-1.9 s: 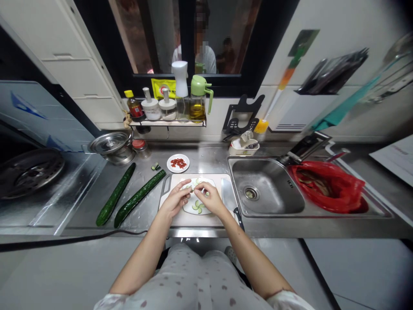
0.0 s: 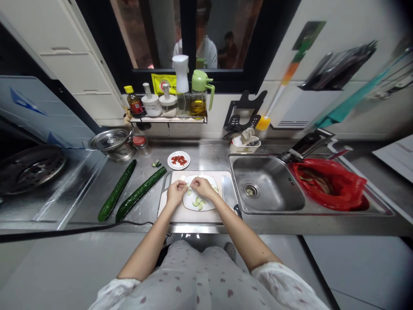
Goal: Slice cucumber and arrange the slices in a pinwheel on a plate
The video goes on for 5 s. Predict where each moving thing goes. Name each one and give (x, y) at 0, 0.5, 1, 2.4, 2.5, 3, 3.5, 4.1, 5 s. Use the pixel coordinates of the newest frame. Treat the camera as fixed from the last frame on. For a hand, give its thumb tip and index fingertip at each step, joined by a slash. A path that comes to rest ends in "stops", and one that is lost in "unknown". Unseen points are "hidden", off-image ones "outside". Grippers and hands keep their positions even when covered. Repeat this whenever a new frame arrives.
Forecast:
left hand: (187, 187)/(186, 185) (186, 189)/(186, 187) (186, 188)/(186, 188) (188, 187)/(185, 186) (188, 187)/(184, 186) (188, 187)/(184, 184) (187, 187)/(184, 182) (188, 188)/(185, 182) (169, 164)/(169, 163)
right hand: (191, 184)/(192, 186) (190, 187)/(191, 187) (190, 186)/(191, 186) (194, 185)/(195, 184) (194, 186)/(196, 184) (194, 185)/(196, 185) (194, 184)/(195, 185) (204, 189)/(203, 191) (208, 190)/(209, 195)

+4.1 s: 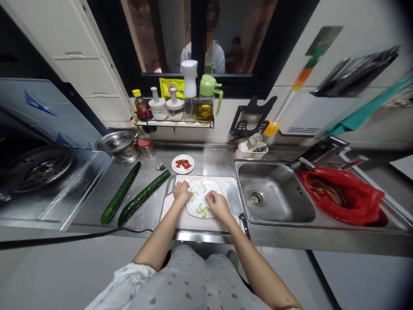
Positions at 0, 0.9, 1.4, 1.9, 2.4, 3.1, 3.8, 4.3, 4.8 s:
thin cucumber slice: hidden hidden hidden hidden hidden (192, 169) (201, 178) stops
left hand: (191, 193)/(188, 188) (173, 168)/(172, 167) (173, 165)/(174, 165) (175, 164)/(175, 165) (175, 164)/(175, 165) (193, 169)/(191, 169) (202, 180)/(200, 175) stops
right hand: (207, 196)/(207, 198) (213, 198)/(213, 202) (216, 199)/(217, 203) (218, 200)/(219, 205) (219, 201)/(219, 205) (210, 184)/(209, 187) (204, 180)/(202, 181) (203, 183)/(203, 184) (208, 183)/(207, 184)

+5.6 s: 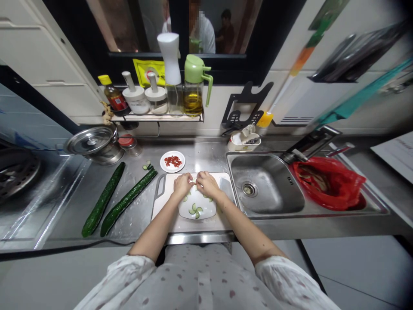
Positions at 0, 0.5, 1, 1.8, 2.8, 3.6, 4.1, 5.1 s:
thin cucumber slice: hidden hidden hidden hidden hidden hidden (173, 166) (203, 185)
left hand: (193, 183)/(192, 180) (194, 183)/(192, 180) (194, 183)/(192, 180) (189, 182)/(188, 179) (165, 166)/(166, 165) (165, 164)/(165, 165) (177, 164)/(176, 165) (204, 185)/(202, 187)
right hand: (197, 183)/(197, 184) (197, 184)/(196, 184) (197, 183)/(197, 183) (200, 184)/(199, 184) (208, 196)/(206, 197) (210, 201)/(208, 203) (208, 199)/(207, 200) (206, 186)/(203, 186)

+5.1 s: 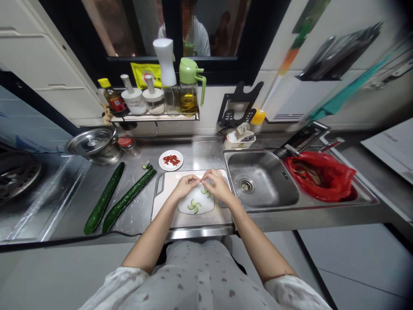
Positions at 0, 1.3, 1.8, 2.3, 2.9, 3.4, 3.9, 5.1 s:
thin cucumber slice: (200, 180) (207, 190) stops
left hand: (201, 180)/(200, 182) (204, 189)/(204, 189) (205, 188)/(204, 190) (206, 189)/(204, 189) (204, 189)/(204, 189) (198, 183)/(198, 184) (176, 175)/(176, 176) (163, 160)/(163, 162)
right hand: (203, 181)/(201, 181) (209, 190)/(208, 191) (209, 190)/(208, 191) (209, 190)/(209, 190) (210, 189)/(209, 190) (211, 187)/(210, 190) (209, 198)/(208, 201) (214, 200)/(212, 203)

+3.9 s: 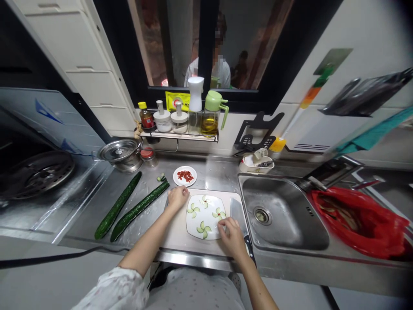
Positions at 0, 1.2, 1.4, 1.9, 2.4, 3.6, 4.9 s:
thin cucumber slice: hidden hidden hidden (182, 177) (198, 190) (204, 207) (203, 229)
left hand: (188, 192)/(187, 193) (176, 175)/(176, 177) (176, 175)/(175, 177) (183, 177)/(183, 177) (195, 190)/(195, 192) (200, 208)/(201, 206) (201, 228)/(199, 227)
right hand: (220, 224)/(218, 227) (225, 226)/(223, 230) (225, 226)/(223, 229) (220, 220)/(218, 223) (205, 193)/(202, 192) (206, 209)/(205, 210) (205, 228)/(205, 231)

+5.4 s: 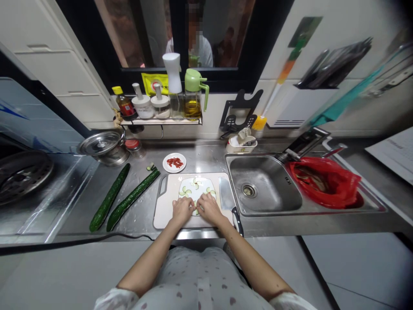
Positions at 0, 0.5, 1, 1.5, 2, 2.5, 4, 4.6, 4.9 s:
left hand: (194, 205)/(193, 206) (194, 206)/(193, 206) (194, 206)/(194, 206) (183, 189)/(183, 190) (175, 169)/(176, 168) (178, 166)/(179, 167) (179, 163)/(180, 165) (186, 171)/(187, 172) (189, 176)/(189, 178)
right hand: (198, 205)/(198, 206) (199, 206)/(198, 207) (198, 205)/(197, 207) (200, 203)/(199, 205) (205, 199)/(203, 202) (208, 198)/(206, 200) (211, 199)/(208, 201) (201, 181)/(198, 183) (194, 177)/(192, 178)

